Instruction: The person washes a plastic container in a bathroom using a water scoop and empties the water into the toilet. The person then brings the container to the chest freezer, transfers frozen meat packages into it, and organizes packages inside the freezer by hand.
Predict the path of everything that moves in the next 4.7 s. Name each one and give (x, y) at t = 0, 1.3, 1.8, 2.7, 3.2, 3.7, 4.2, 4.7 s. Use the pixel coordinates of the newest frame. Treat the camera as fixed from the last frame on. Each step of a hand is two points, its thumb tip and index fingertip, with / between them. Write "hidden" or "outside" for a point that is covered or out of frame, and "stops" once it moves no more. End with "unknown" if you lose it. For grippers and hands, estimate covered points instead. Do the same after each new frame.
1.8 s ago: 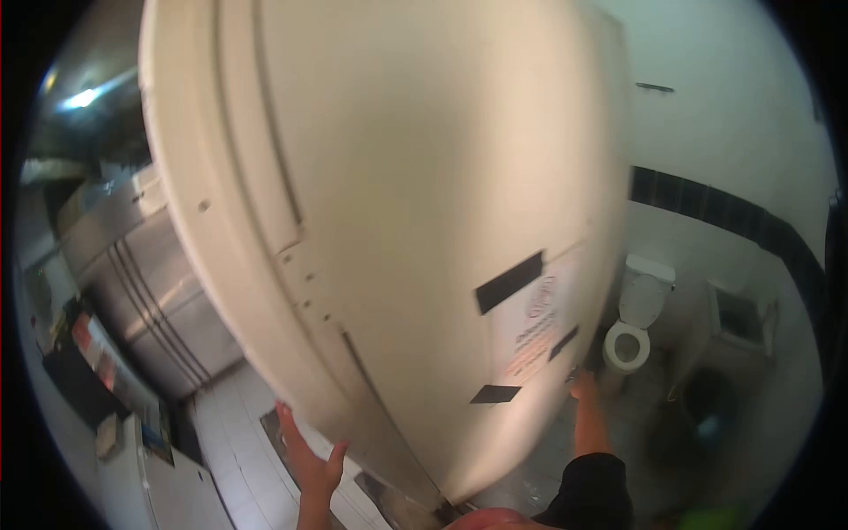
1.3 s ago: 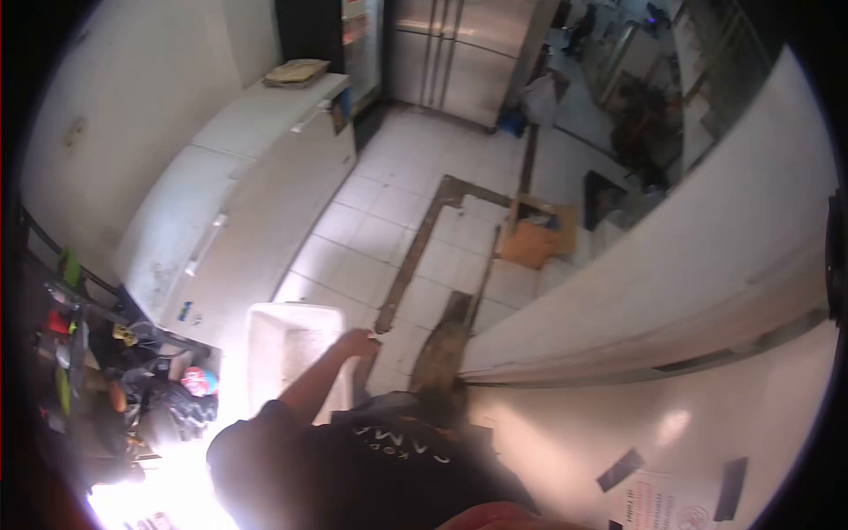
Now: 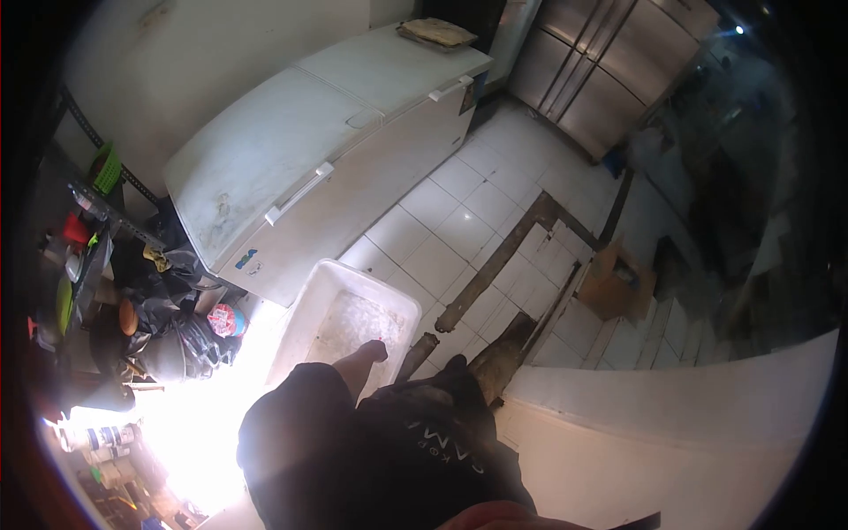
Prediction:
white chest freezer lid: (258, 159) (258, 159) (258, 159) (239, 106) (231, 88) (225, 73) stops
left hand: (379, 356)/(378, 356) (410, 233)/(413, 234) (366, 245)/(363, 245) (234, 68)/(226, 65) unknown
right hand: (518, 392)/(515, 392) (477, 174)/(476, 179) (395, 134)/(394, 140) (403, 55)/(400, 57) unknown

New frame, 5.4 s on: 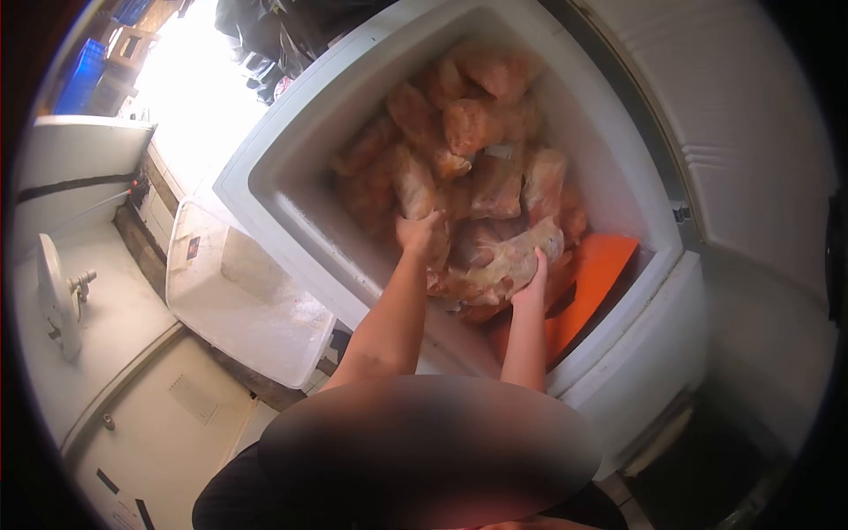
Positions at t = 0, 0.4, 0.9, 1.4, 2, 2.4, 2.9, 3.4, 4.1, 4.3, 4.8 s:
frozen meat package: (417, 196) (434, 218) (237, 350) (290, 300) (313, 289) (313, 289) (313, 289) (313, 289) (313, 289) hidden hidden
frozen meat package: (522, 258) (517, 301) (284, 365) (325, 296) (314, 299) hidden hidden hidden hidden hidden hidden
frozen meat package: (448, 162) (448, 162) (448, 162) (448, 162) (448, 162) (446, 161) (447, 168) (334, 334) (318, 326) hidden hidden
frozen meat package: (473, 126) (473, 126) (473, 126) (473, 126) (473, 126) (467, 125) (477, 142) (439, 345) hidden hidden hidden
two frozen meat packages stuck together: (368, 172) (368, 172) (368, 172) (368, 172) (368, 172) (368, 172) (368, 172) (368, 172) (368, 172) (368, 172) (388, 156)
left hand: (440, 213)/(410, 207) (443, 214)/(456, 211) (260, 381)/(252, 347) (297, 311)/(289, 304) (279, 308)/(273, 300) (448, 134)/(436, 148) (437, 141)/(445, 142) (305, 394)/(327, 360) (274, 329)/(272, 326) (305, 282)/(298, 277) (407, 164)/(388, 152)
right hand: (537, 247)/(525, 242) (531, 300)/(515, 291) (292, 403)/(288, 345) (311, 293)/(337, 288) (296, 365)/(291, 343) (479, 98)/(474, 115) (512, 120)/(497, 118) (463, 410)/(435, 333) (303, 380)/(304, 357) (397, 328)/(377, 320) (480, 192)/(523, 175)

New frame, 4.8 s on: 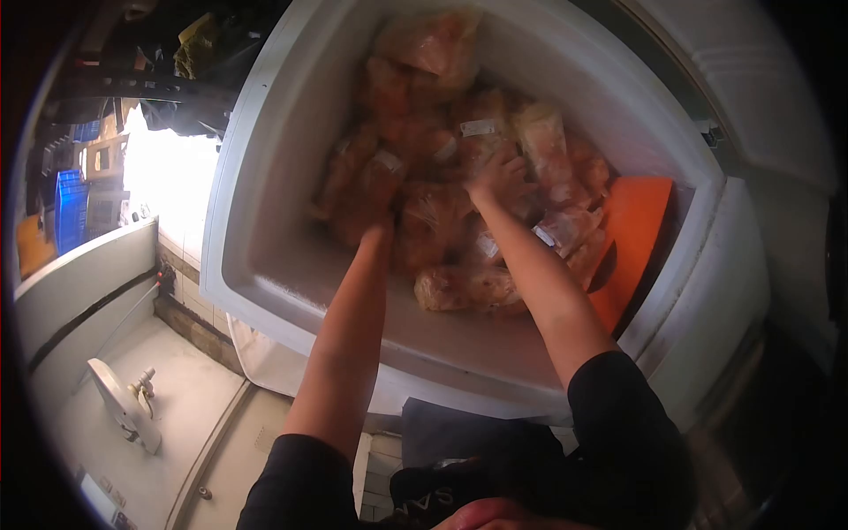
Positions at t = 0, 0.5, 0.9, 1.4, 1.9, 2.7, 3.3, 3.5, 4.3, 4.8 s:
frozen meat package: (488, 152) (484, 152) (492, 191) (488, 188) (486, 188) (501, 191) (520, 283) (503, 326) (399, 428) (373, 376)
two frozen meat packages stuck together: (363, 179) (363, 181) (361, 179) (363, 182) (361, 180) (344, 198) (258, 425) (263, 425) (357, 367) (355, 331)
left hand: (382, 183)/(359, 177) (384, 194)/(379, 168) (384, 189)/(378, 170) (359, 204)/(350, 198) (364, 205)/(354, 208) (319, 217)/(334, 227) (202, 493)/(218, 492) (244, 464)/(257, 464) (342, 409)/(346, 412) (317, 412)/(317, 417)
right hand: (473, 182)/(514, 147) (456, 182)/(511, 153) (478, 215)/(524, 177) (468, 221)/(515, 189) (469, 222)/(517, 189) (499, 231)/(515, 209) (531, 322)/(518, 305) (504, 400)/(481, 352) (393, 481)/(392, 434) (366, 413)/(385, 382)

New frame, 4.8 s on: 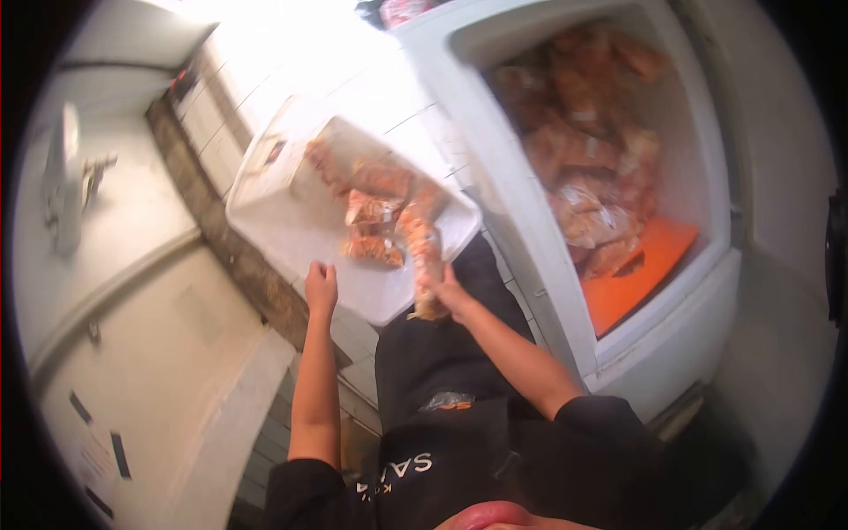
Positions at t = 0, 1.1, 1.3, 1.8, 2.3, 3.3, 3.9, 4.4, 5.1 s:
wide frozen meat package: (636, 53) (639, 54) (660, 60) (553, 228) hidden hidden hidden hidden hidden
frozen meat package: (575, 219) (575, 219) (575, 219) (575, 219) (566, 214) (546, 222) (605, 193) (317, 225) hidden
frozen meat package: (640, 166) (640, 166) (640, 166) (640, 166) (641, 155) (606, 155) (636, 155) (571, 242) hidden
left hand: (331, 266)/(325, 273) (510, 75)/(484, 50) (513, 76)/(483, 50) (249, 185)/(218, 190) (602, 222)/(607, 199) (562, 225)/(573, 205) (628, 205)/(634, 155) (379, 283)/(341, 238) (291, 372)/(287, 357)
right hand: (420, 279)/(439, 261) (646, 53)/(647, 58) (669, 70)/(673, 79) (598, 245)/(586, 204) (634, 167)/(656, 169) (613, 171)/(629, 149) (645, 175)/(659, 154) (593, 296)/(604, 213) (496, 376)/(507, 355)

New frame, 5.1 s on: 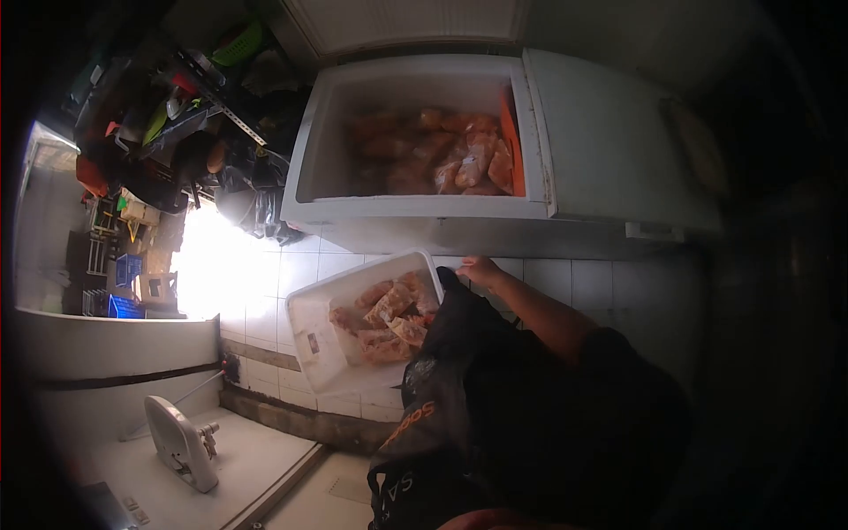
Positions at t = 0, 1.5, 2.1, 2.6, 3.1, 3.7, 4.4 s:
left hand: (405, 428)/(400, 426) (369, 493)/(371, 491) (364, 469)/(364, 469) (448, 329)/(446, 330) (495, 287)/(490, 289) (502, 372)/(498, 374) (458, 373)/(436, 378)
right hand: (457, 272)/(463, 262) (487, 267)/(485, 260) (596, 386)/(602, 363) (600, 316)/(598, 317) (647, 300)/(646, 303) (599, 198)/(595, 201) (568, 151)/(576, 143)

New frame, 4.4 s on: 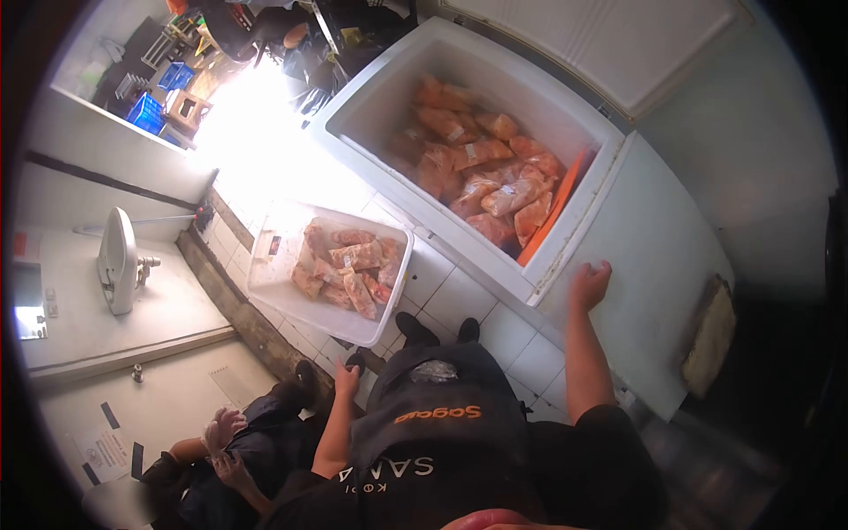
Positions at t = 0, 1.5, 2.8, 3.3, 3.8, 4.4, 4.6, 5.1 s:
white chest freezer lid: (610, 46) (610, 46) outside (559, 57) (526, 150) (599, 170) stops
plastic-covered food tray: (709, 335) (709, 335) (709, 335) (709, 335) (709, 335) (705, 340) (704, 333) (668, 320)
left hand: (357, 367)/(338, 357) (371, 343)/(372, 341) unknown
right hand: (591, 264)/(605, 261) (537, 391)/(538, 392) (609, 282)/(614, 288) (614, 292)/(619, 297) (665, 410)/(667, 413) (726, 363)/(714, 368) (716, 367)/(704, 363) (683, 362)/(671, 357)

